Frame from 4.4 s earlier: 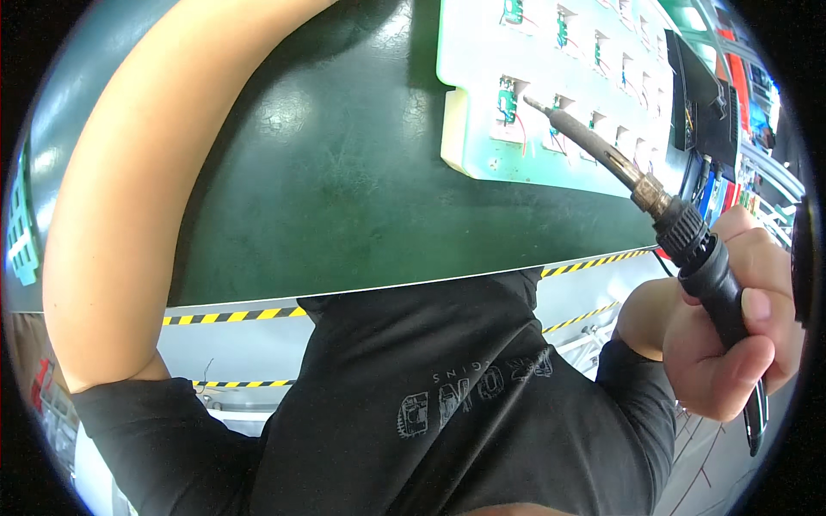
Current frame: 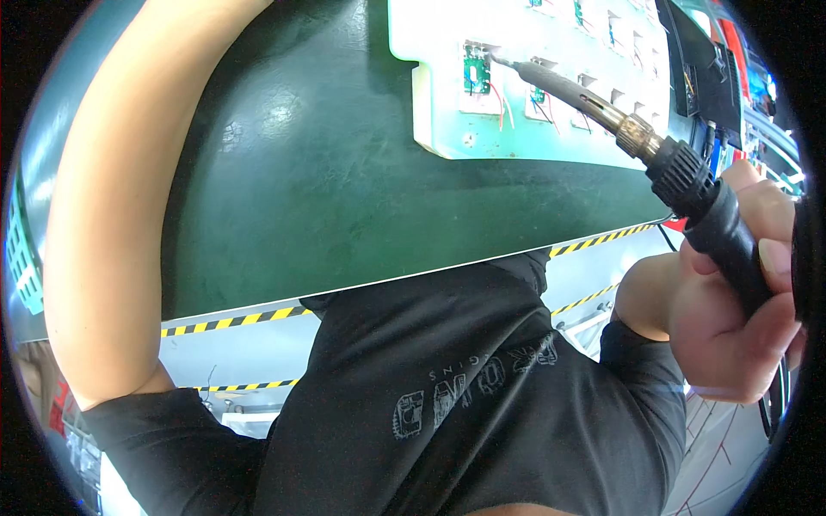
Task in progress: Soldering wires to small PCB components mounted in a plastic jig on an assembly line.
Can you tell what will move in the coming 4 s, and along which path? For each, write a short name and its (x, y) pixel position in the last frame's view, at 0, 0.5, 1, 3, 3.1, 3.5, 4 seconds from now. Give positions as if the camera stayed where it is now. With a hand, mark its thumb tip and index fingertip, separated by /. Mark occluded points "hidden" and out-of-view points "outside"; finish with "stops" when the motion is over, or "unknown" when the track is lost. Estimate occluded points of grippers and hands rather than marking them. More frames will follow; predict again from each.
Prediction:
soldering iron with black handle: (674, 170) (652, 157) (730, 205) hidden (707, 165) (704, 179) (707, 177)
green jig cover plate with cutouts: (549, 58) (549, 58) (549, 58) (443, 35) (445, 31) (489, 32) outside
right hand: (757, 336)/(729, 262) (782, 320)/(750, 265) (789, 287)/(764, 254) unknown

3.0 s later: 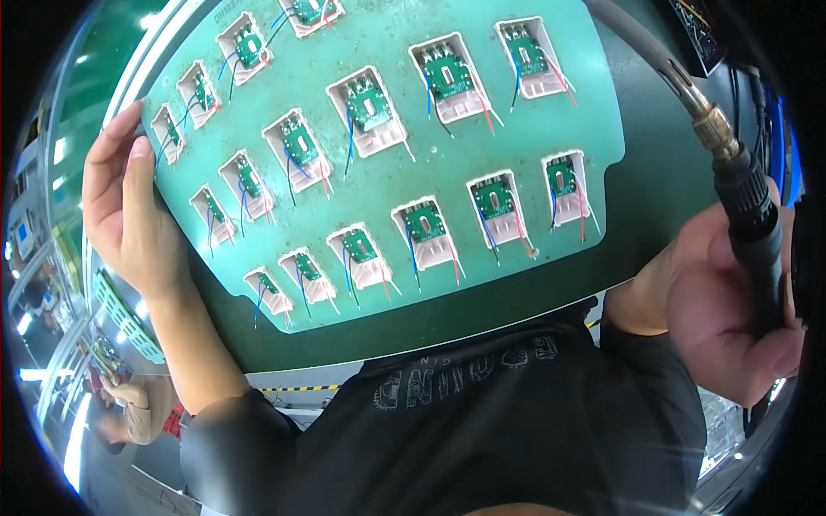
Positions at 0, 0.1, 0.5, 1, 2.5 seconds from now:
green jig cover plate with cutouts: (355, 148) (355, 144) (368, 150) (336, 137) (113, 322)
left hand: (135, 142)/(133, 108) (136, 144)/(133, 110) (147, 151)/(141, 115) (143, 142)/(140, 97) (133, 353)/(126, 340)

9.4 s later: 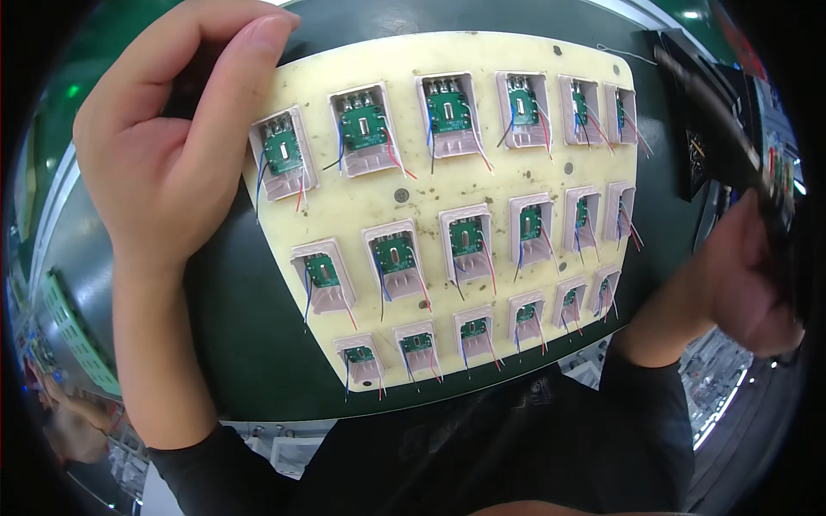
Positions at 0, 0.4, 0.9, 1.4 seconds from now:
soldering iron with black handle: (772, 200) (754, 221) hidden hidden
left hand: (257, 23)/(276, 9) (328, 68)/(341, 54) (344, 52)/(345, 53) (278, 3)/(291, 3)

